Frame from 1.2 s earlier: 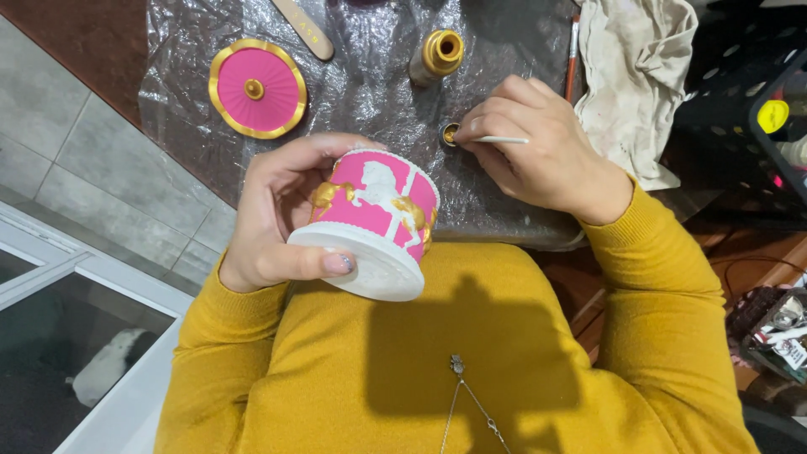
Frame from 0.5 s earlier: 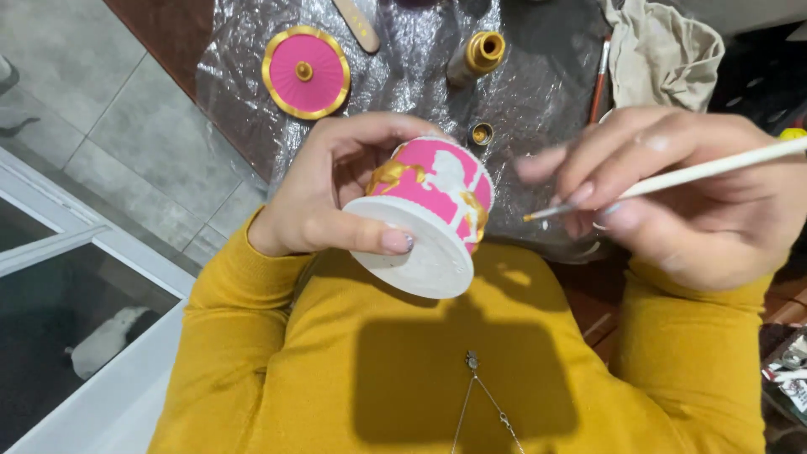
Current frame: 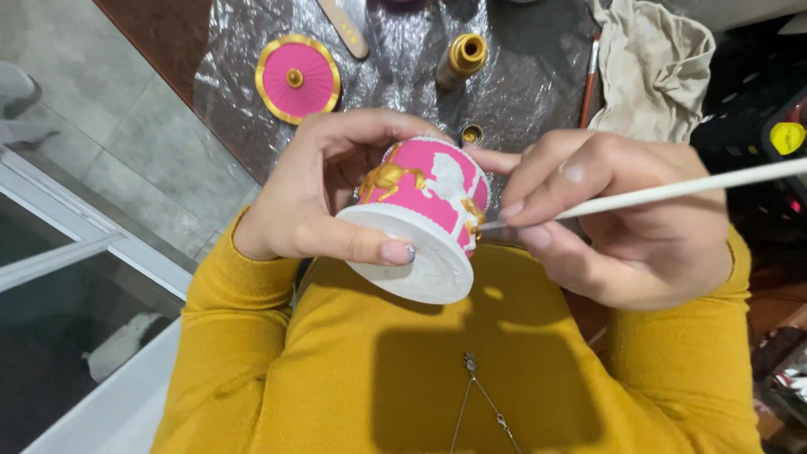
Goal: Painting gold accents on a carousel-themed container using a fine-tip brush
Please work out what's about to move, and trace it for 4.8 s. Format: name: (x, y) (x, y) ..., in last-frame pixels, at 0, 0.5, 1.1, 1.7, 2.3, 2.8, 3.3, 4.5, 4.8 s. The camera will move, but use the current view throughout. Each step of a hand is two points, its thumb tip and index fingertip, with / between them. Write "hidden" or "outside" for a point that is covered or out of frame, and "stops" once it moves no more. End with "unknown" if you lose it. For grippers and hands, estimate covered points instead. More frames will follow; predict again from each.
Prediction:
white fine-tip paintbrush: (649, 197) (671, 236) (663, 251) (689, 222) (692, 206) (702, 203) (699, 191) (676, 229) (675, 233)
left hand: (403, 255)/(441, 149) (407, 254)/(446, 150) (404, 246)/(446, 149) (386, 228)/(432, 134) (389, 243)/(438, 135) (395, 246)/(438, 135) (389, 236)/(432, 131) (384, 232)/(433, 129) (383, 232)/(431, 131)
right hand: (534, 229)/(526, 212) (542, 257)/(525, 237) (541, 259)/(523, 242) (547, 255)/(517, 229) (543, 238)/(536, 221) (547, 235)/(533, 213) (533, 223)/(526, 206) (534, 248)/(517, 230) (531, 253)/(514, 236)

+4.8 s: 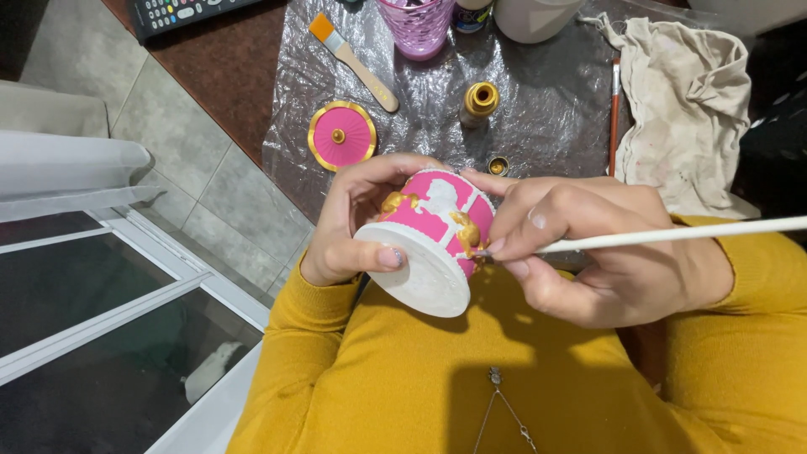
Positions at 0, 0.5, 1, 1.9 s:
pink and white carousel container: (429, 240) (413, 250) (419, 248) (421, 250)
white fine-tip paintbrush: (646, 237) (578, 148) (538, 165) (615, 190)
left hand: (396, 257)/(438, 173) (372, 249)/(430, 186) (382, 244)/(433, 187) (377, 227)/(445, 183)
right hand: (519, 266)/(505, 252) (517, 170)/(519, 167) (501, 178)/(503, 177) (512, 238)/(499, 226)

